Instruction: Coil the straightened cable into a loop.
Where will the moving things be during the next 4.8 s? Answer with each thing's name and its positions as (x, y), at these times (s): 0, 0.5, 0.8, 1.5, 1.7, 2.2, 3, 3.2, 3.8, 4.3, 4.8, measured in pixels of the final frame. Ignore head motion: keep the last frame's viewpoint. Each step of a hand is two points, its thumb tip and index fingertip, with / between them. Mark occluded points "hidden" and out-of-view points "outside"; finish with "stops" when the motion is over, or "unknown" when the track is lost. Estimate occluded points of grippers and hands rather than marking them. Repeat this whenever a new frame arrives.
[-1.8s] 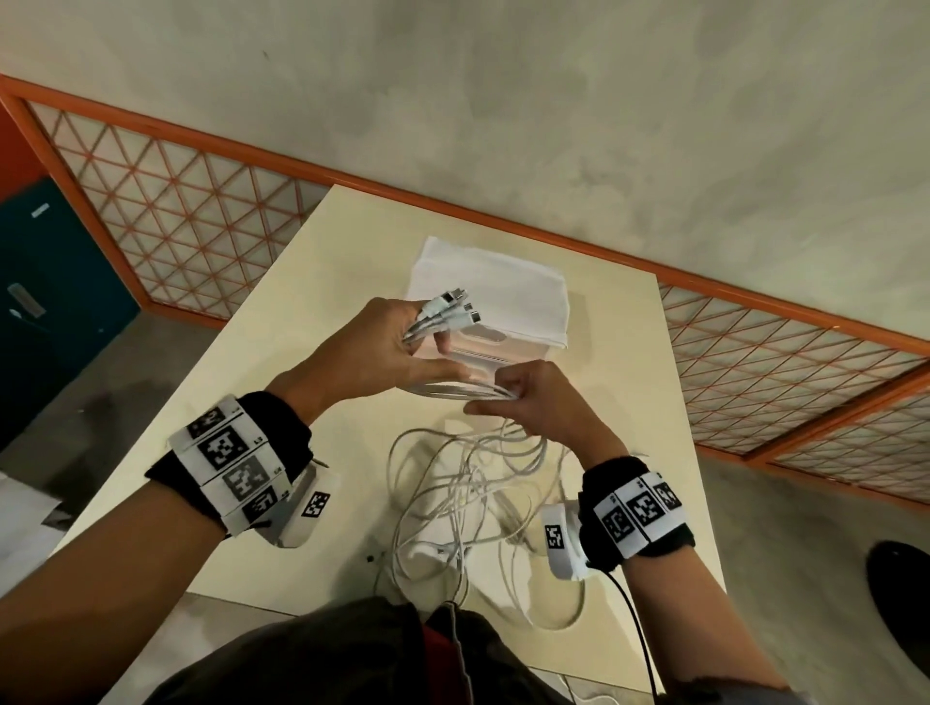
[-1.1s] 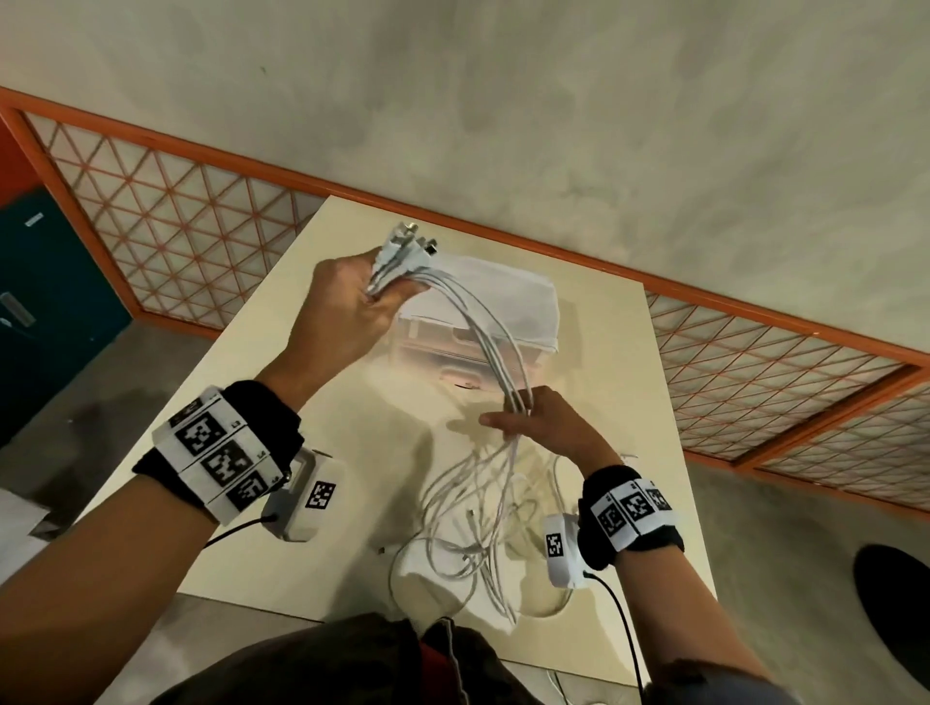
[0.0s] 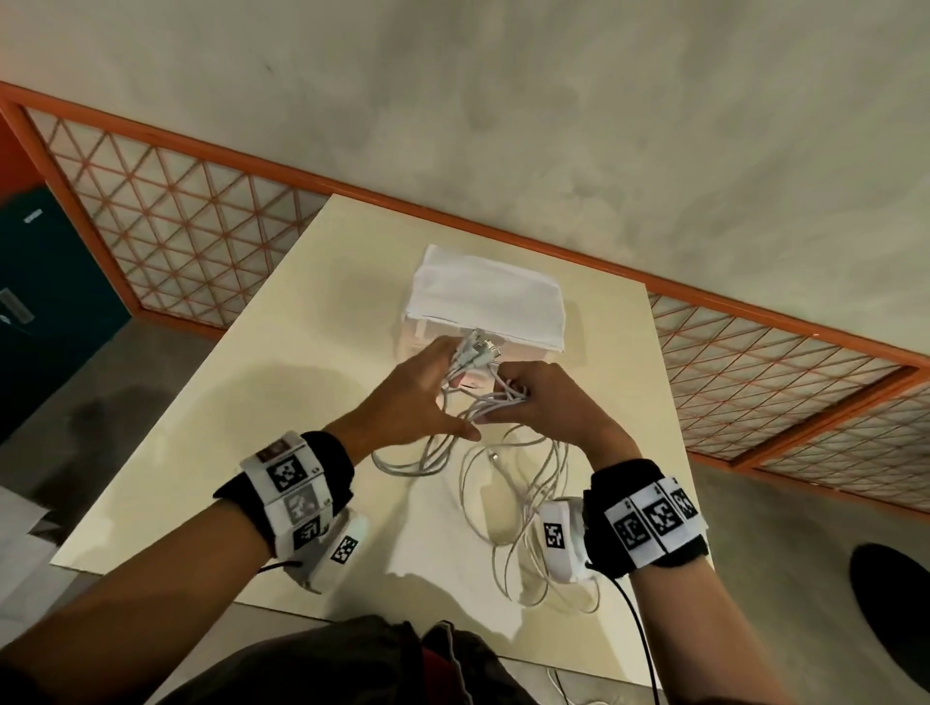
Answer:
bundle of white cables: (487, 436) (515, 442) (511, 441) (487, 416) (467, 403) (458, 376) (500, 335) (491, 295) (459, 423) (442, 418) (461, 423)
left hand: (486, 440)/(477, 349) (504, 427)/(491, 385) (498, 410)/(503, 384) (474, 361)/(450, 367) (439, 336)/(418, 338) (439, 304)/(421, 297) (468, 287)/(457, 291) (439, 259)/(425, 263) (465, 387)/(417, 385) (448, 279)/(453, 301) (434, 350)/(397, 331)
right hand: (474, 421)/(513, 406) (507, 423)/(504, 403) (504, 421)/(493, 394) (510, 380)/(525, 383) (535, 402)/(549, 406) (573, 462)/(578, 423) (529, 419)/(548, 434) (565, 404)/(588, 419) (572, 459)/(596, 409) (426, 406)/(415, 431) (466, 344)/(502, 390)

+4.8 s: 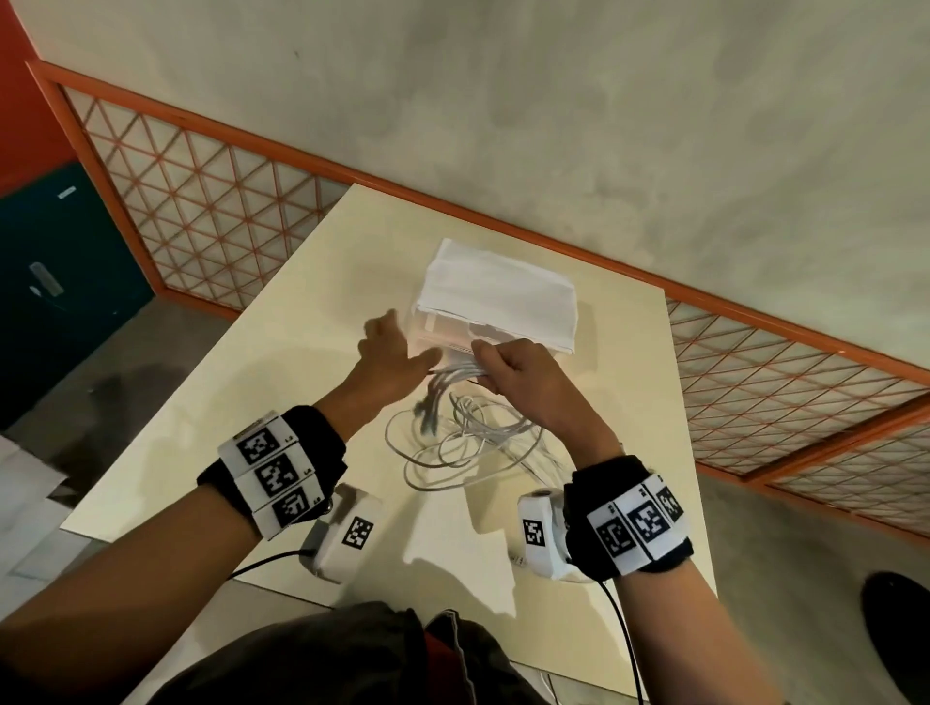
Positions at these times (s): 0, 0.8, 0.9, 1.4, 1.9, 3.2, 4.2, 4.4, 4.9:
bundle of white cables: (462, 419) (460, 401) (461, 401) (462, 399) (457, 398) (451, 390) (421, 369) (421, 360) (458, 346)
left hand: (441, 344)/(405, 323) (470, 322)/(455, 354) (482, 336)/(471, 357) (493, 356)/(489, 383) (487, 351)/(478, 374) (472, 319)/(472, 361) (399, 254)/(401, 293) (444, 286)/(437, 321) (480, 312)/(490, 347)
right hand: (472, 339)/(505, 388) (512, 321)/(503, 370) (512, 314)/(485, 353) (491, 324)/(496, 320) (504, 303)/(482, 317) (434, 430)/(432, 411) (504, 380)/(479, 412) (480, 372)/(498, 406) (477, 349)/(490, 342)

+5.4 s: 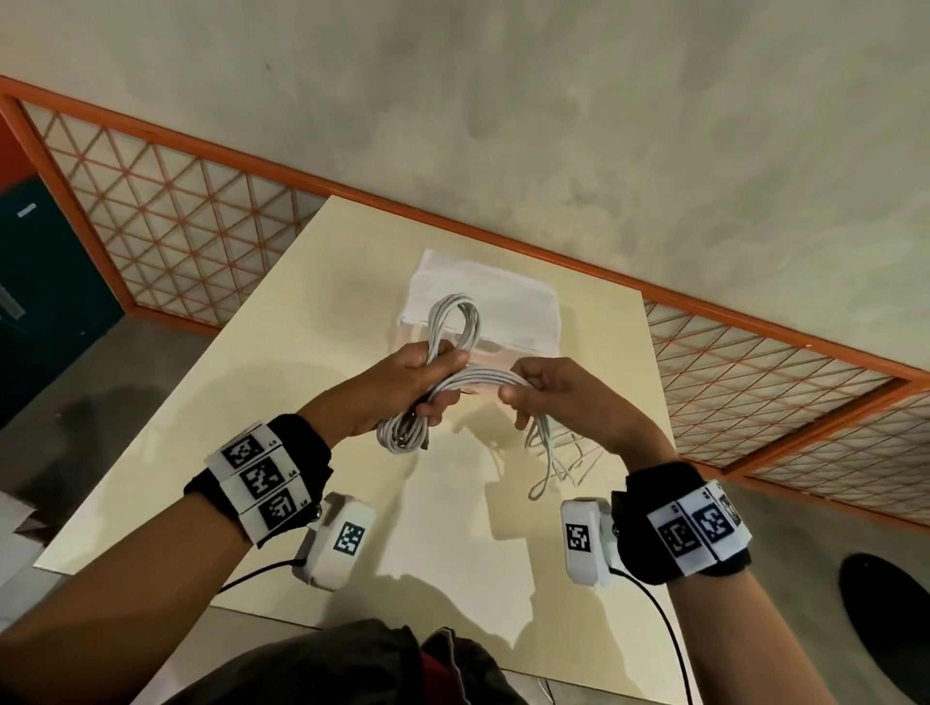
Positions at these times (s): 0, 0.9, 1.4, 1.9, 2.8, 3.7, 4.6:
bundle of white cables: (440, 375) (462, 406) (444, 380) (459, 389) (413, 369) (400, 346) (475, 373)
left hand: (470, 354)/(464, 376) (505, 390)/(480, 434) (477, 354)/(473, 391) (488, 359)/(489, 391) (418, 310)/(433, 350) (395, 281)/(402, 310) (506, 337)/(523, 373)
right hand: (495, 389)/(495, 396) (477, 346)/(523, 324) (516, 350)/(510, 391) (488, 345)/(455, 361) (428, 432)/(422, 354) (463, 472)/(436, 409) (497, 383)/(503, 376)

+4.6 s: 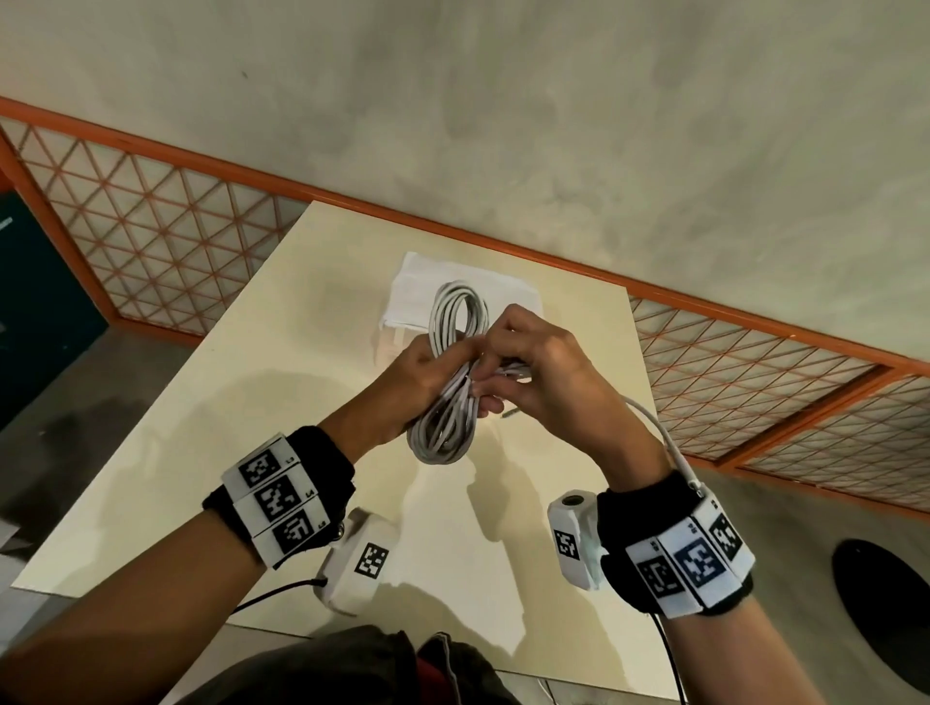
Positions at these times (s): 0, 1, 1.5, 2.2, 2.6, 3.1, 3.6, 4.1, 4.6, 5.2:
bundle of white cables: (452, 374) (424, 357) (430, 358) (442, 390) (460, 416) (446, 428) (452, 385) (448, 388) (445, 405) (465, 387)
left hand: (482, 336)/(499, 372) (440, 319)/(443, 359) (474, 353)/(468, 364) (486, 414)/(485, 396) (520, 443)/(480, 435) (500, 387)/(473, 427) (483, 343)/(484, 383) (483, 363)/(497, 360) (486, 389)/(511, 380) (496, 359)/(509, 387)
right hand: (475, 383)/(480, 376) (445, 406)/(428, 396) (437, 435)/(443, 430) (500, 407)/(513, 409) (492, 365)/(501, 387) (495, 349)/(522, 355) (498, 357)/(481, 359) (475, 364)/(480, 341) (496, 394)/(490, 370) (443, 413)/(451, 383)

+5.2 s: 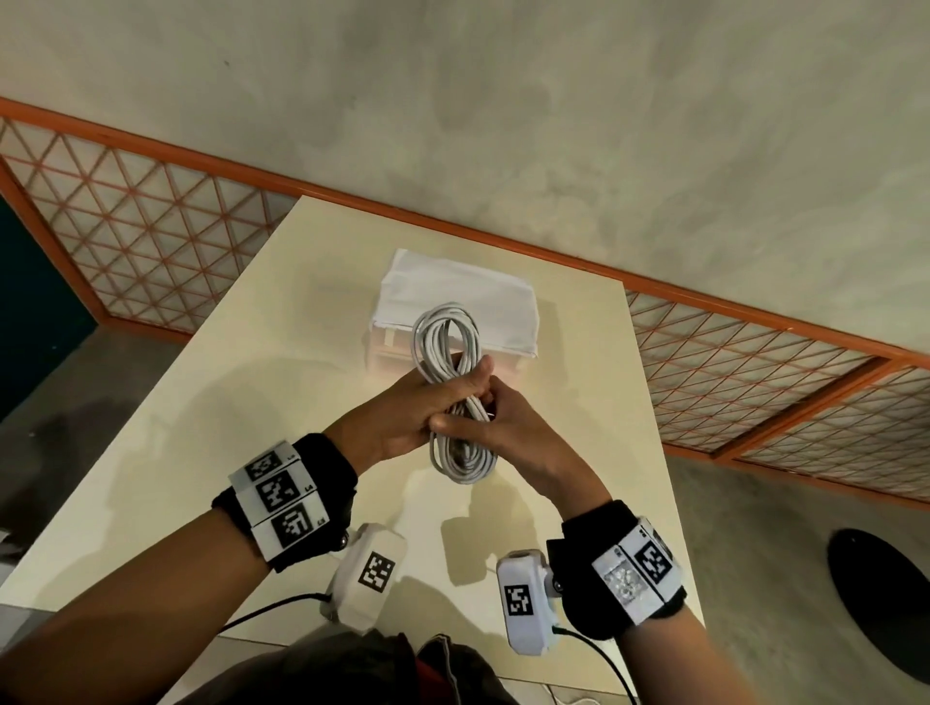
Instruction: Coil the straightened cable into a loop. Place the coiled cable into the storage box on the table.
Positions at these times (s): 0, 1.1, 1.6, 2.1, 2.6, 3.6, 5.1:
bundle of white cables: (455, 392) (447, 407) (437, 417) (453, 441) (496, 445) (446, 393) (454, 393)
clear plastic storage box drawer: hidden hidden (458, 377) (458, 377) (458, 377) (433, 406) (423, 392)
left hand: (487, 364)/(501, 392) (449, 328)/(455, 335) (446, 337)/(435, 360) (450, 356)/(438, 374) (428, 360)/(455, 386) (415, 408)/(437, 426) (419, 410)/(439, 425)
right hand: (432, 420)/(441, 388) (420, 443)/(437, 448) (424, 450)/(454, 450) (432, 463)/(456, 462) (481, 464)/(493, 468) (452, 414)/(435, 386) (442, 397)/(455, 392)

